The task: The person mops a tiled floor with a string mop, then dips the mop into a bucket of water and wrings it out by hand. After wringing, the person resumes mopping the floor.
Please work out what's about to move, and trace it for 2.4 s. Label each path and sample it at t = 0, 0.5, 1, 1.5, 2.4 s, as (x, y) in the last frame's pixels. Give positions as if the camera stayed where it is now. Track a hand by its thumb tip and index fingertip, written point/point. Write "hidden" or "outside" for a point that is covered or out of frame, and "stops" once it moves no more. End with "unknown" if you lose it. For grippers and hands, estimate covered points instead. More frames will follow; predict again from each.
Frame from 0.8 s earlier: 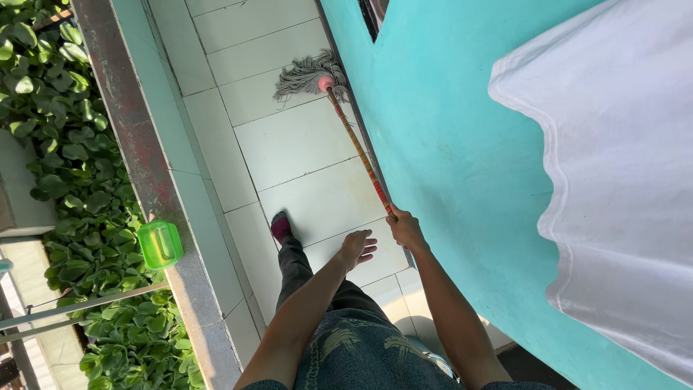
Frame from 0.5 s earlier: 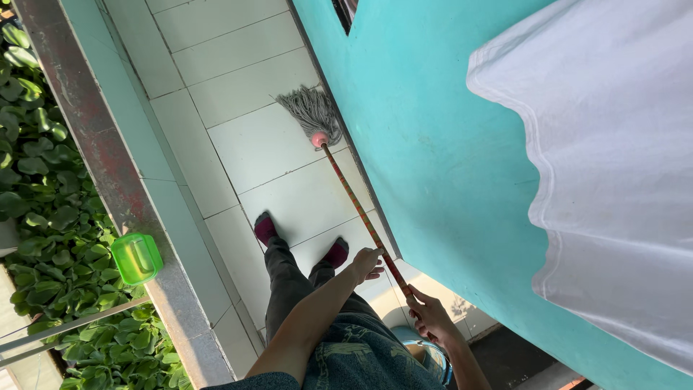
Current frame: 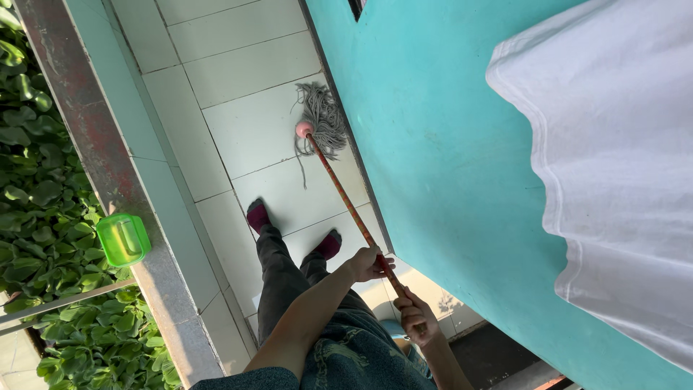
string mop with red-orange handle: (346, 200) (317, 138) (337, 220) (297, 188) (335, 194)
left hand: (380, 251)/(384, 254) (359, 206)/(358, 212) (363, 246)/(368, 251) (331, 222)/(333, 224) (371, 256)/(359, 260)
right hand: (407, 288)/(395, 283) (355, 235)/(360, 211) (415, 324)/(410, 323) (377, 268)/(370, 272) (372, 299)/(370, 295)

